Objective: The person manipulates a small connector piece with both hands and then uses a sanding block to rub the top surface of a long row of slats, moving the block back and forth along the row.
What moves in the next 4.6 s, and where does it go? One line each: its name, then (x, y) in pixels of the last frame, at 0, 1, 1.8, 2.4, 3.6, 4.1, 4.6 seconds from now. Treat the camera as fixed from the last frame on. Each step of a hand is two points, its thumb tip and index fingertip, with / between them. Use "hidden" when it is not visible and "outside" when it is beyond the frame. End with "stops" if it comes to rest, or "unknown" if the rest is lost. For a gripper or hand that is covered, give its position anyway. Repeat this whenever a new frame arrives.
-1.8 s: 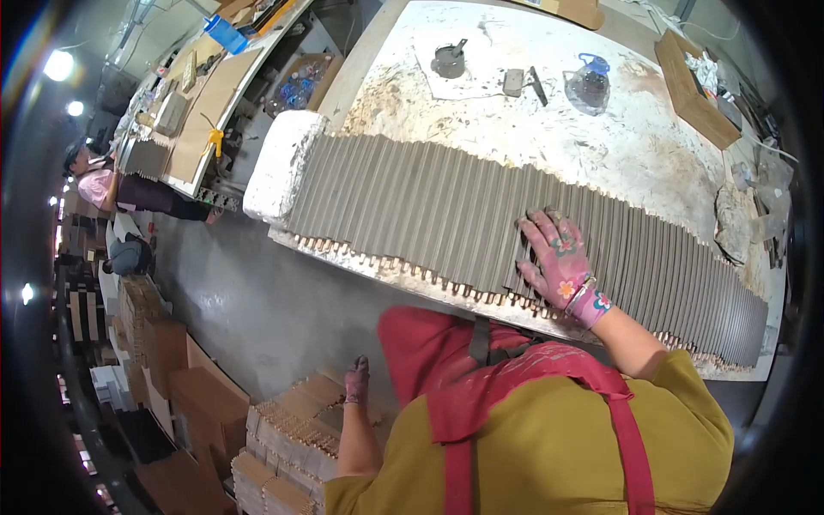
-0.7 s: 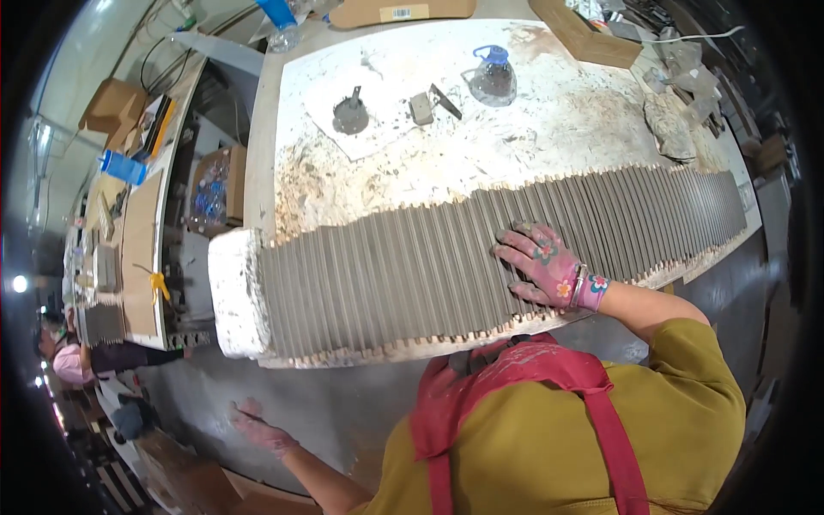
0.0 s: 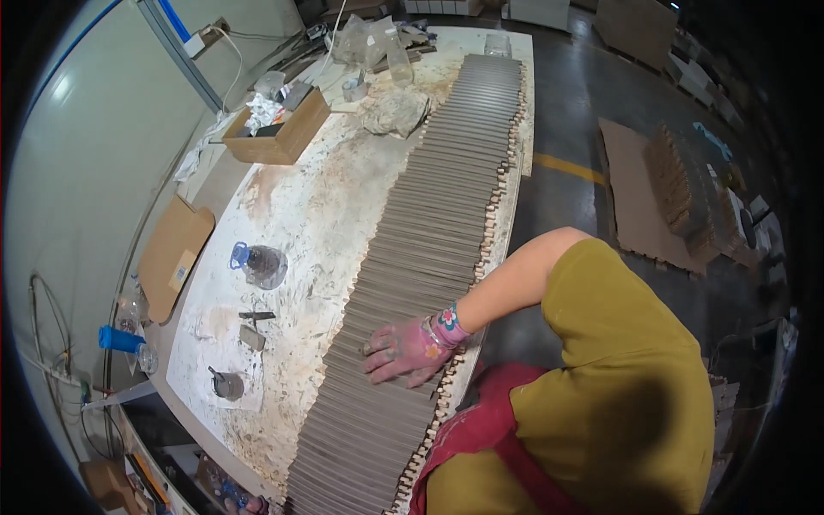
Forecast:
gray sanding block: (252, 339) (248, 334) (227, 359) (208, 383) (219, 375) stops
flat metal putty blade: (214, 373) (206, 358) (213, 385) (201, 400) (215, 383) (218, 384) (220, 388)
left hand: outside/(233, 502) (212, 369)/(211, 355) (204, 392)/(204, 390) (202, 407)/(197, 409) (225, 410)/(225, 403) stops
right hand: (410, 384)/(373, 380) (262, 344)/(246, 314) (240, 365)/(238, 350) (223, 383)/(213, 368) (224, 358)/(222, 369) stops

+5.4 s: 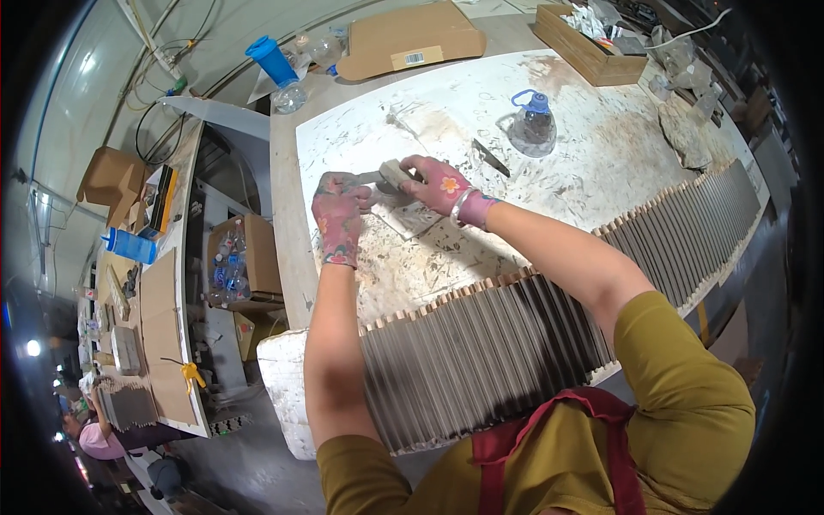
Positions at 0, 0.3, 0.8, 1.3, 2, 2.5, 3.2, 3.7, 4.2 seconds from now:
gray sanding block: (395, 175) (411, 169) (408, 169) (406, 178) (408, 174) (417, 170) (400, 159) (398, 149) (413, 181)
flat metal putty blade: (368, 178) (371, 173) (399, 172) (384, 174) (404, 174) (375, 180) (378, 177) (387, 187) hidden
left hand: (353, 190)/(349, 178) (341, 198)/(342, 193) (378, 204)/(381, 193) (370, 205)/(368, 194) (387, 207)/(389, 195) (356, 198)/(351, 193) (367, 186)/(365, 178) (374, 189)/(371, 183) (359, 192)/(360, 181)
right hand: (402, 184)/(405, 166) (425, 163)/(414, 172) (424, 163)/(411, 172) (421, 171)/(408, 181) (425, 169)/(412, 178) (437, 163)/(423, 172) (410, 167)/(410, 157) (415, 146)/(406, 158) (431, 188)/(422, 188)

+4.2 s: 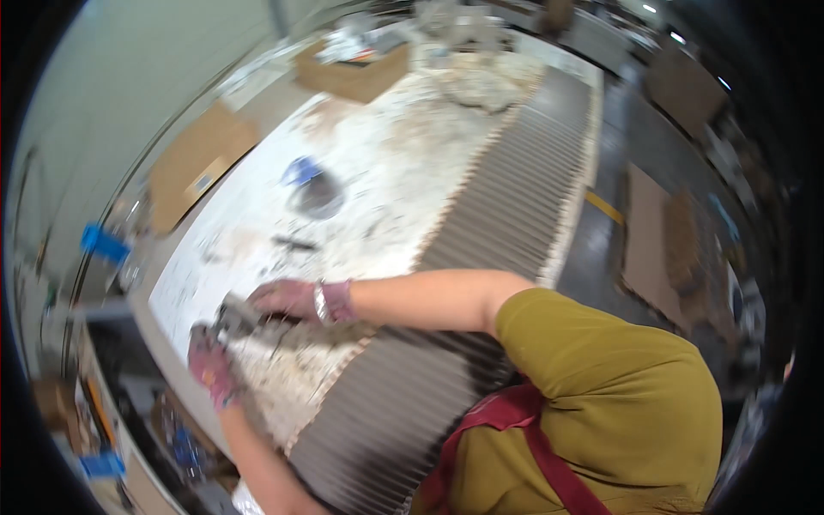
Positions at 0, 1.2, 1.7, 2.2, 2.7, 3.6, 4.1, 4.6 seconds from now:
gray sanding block: (239, 309) (636, 217) (638, 159) (567, 68) (571, 72) (548, 81) (557, 93) (536, 73)
left hand: (212, 338)/(208, 327) (532, 149)/(524, 139) (553, 124)/(551, 102) (567, 129)/(553, 109) (596, 100)/(590, 85) (541, 111)/(526, 97) (540, 110)/(526, 97) (536, 103)/(525, 91)
right hand: (254, 308)/(252, 308) (645, 223)/(633, 219) (646, 164)/(638, 158) (571, 73)/(565, 64) (578, 72)/(571, 71) (557, 87)/(546, 78) (563, 96)/(550, 87) (548, 82)/(537, 76)

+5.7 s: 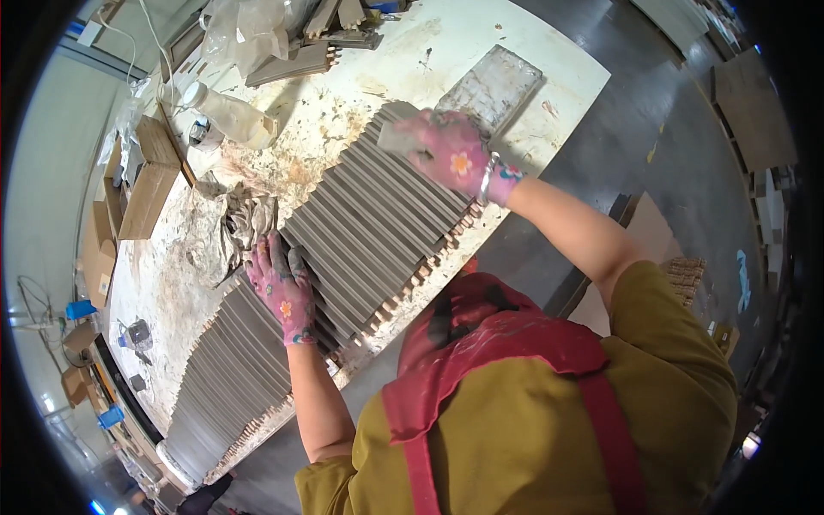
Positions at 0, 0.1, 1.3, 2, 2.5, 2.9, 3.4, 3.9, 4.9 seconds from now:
gray sanding block: (398, 139) (391, 195) (432, 243) (407, 275) (400, 214) (384, 188) (364, 233) (331, 168) (282, 251)
left hand: (292, 257)/(272, 237) (292, 257)/(272, 236) (289, 255)/(271, 235) (291, 253)/(271, 232) (275, 265)/(252, 245) (231, 334)/(210, 323) (237, 334)/(216, 325) (237, 333)/(216, 324) (237, 353)/(216, 344)
right hand: (411, 186)/(394, 158) (418, 216)/(396, 190) (457, 250)/(443, 218) (428, 283)/(411, 252) (420, 249)/(408, 214) (395, 219)/(385, 188) (381, 242)/(369, 210) (339, 197)/(329, 176) (301, 260)/(285, 243)

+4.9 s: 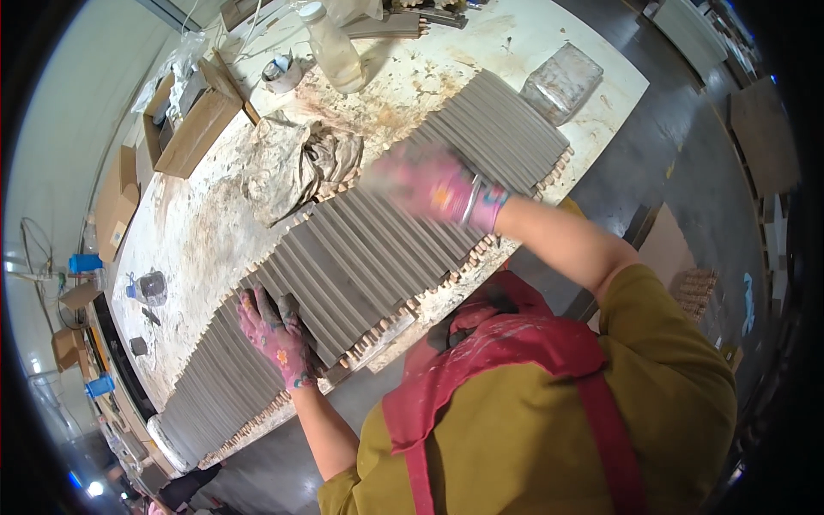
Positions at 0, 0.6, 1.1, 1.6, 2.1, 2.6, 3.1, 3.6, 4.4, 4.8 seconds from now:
gray sanding block: (376, 179) (411, 222) (441, 260) (484, 189) (420, 250) (387, 241) (385, 150) (361, 210) (327, 214) (349, 256)
right hand: (396, 191)/(381, 171) (433, 242)/(411, 215) (466, 265)/(444, 237) (492, 221)/(483, 188) (436, 258)/(425, 230) (411, 251)/(389, 231) (395, 183)/(383, 157) (375, 221)/(361, 191) (348, 231)/(326, 204) (371, 265)/(347, 248)

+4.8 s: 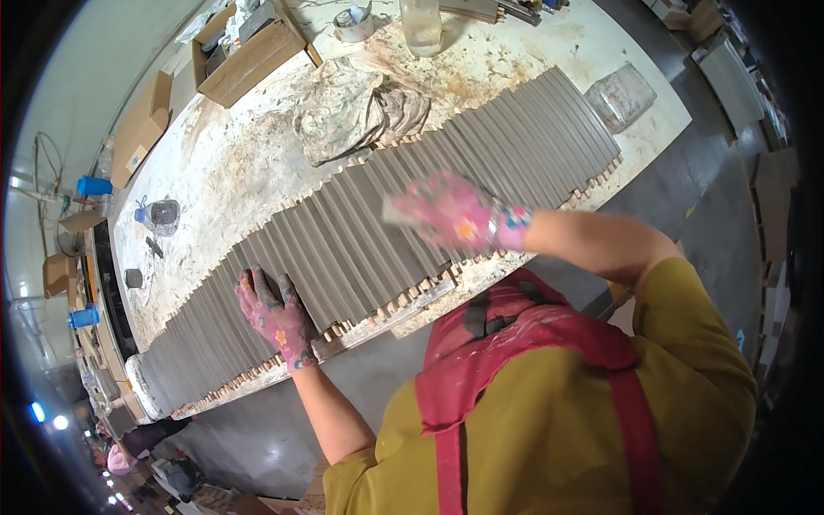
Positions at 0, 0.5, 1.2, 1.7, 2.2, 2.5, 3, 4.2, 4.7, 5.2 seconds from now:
gray sanding block: (399, 210) (436, 263) (452, 247) (479, 264) (472, 210) (466, 186) (478, 257) (384, 152) (462, 268) (464, 246)
right hand: (420, 223)/(399, 201) (456, 264)/(429, 240) (468, 234)/(462, 224) (499, 255)/(481, 246) (497, 232)/(474, 218) (492, 220)/(464, 200) (492, 262)/(469, 239) (395, 170)/(388, 142) (476, 276)/(454, 248) (480, 264)/(467, 229)

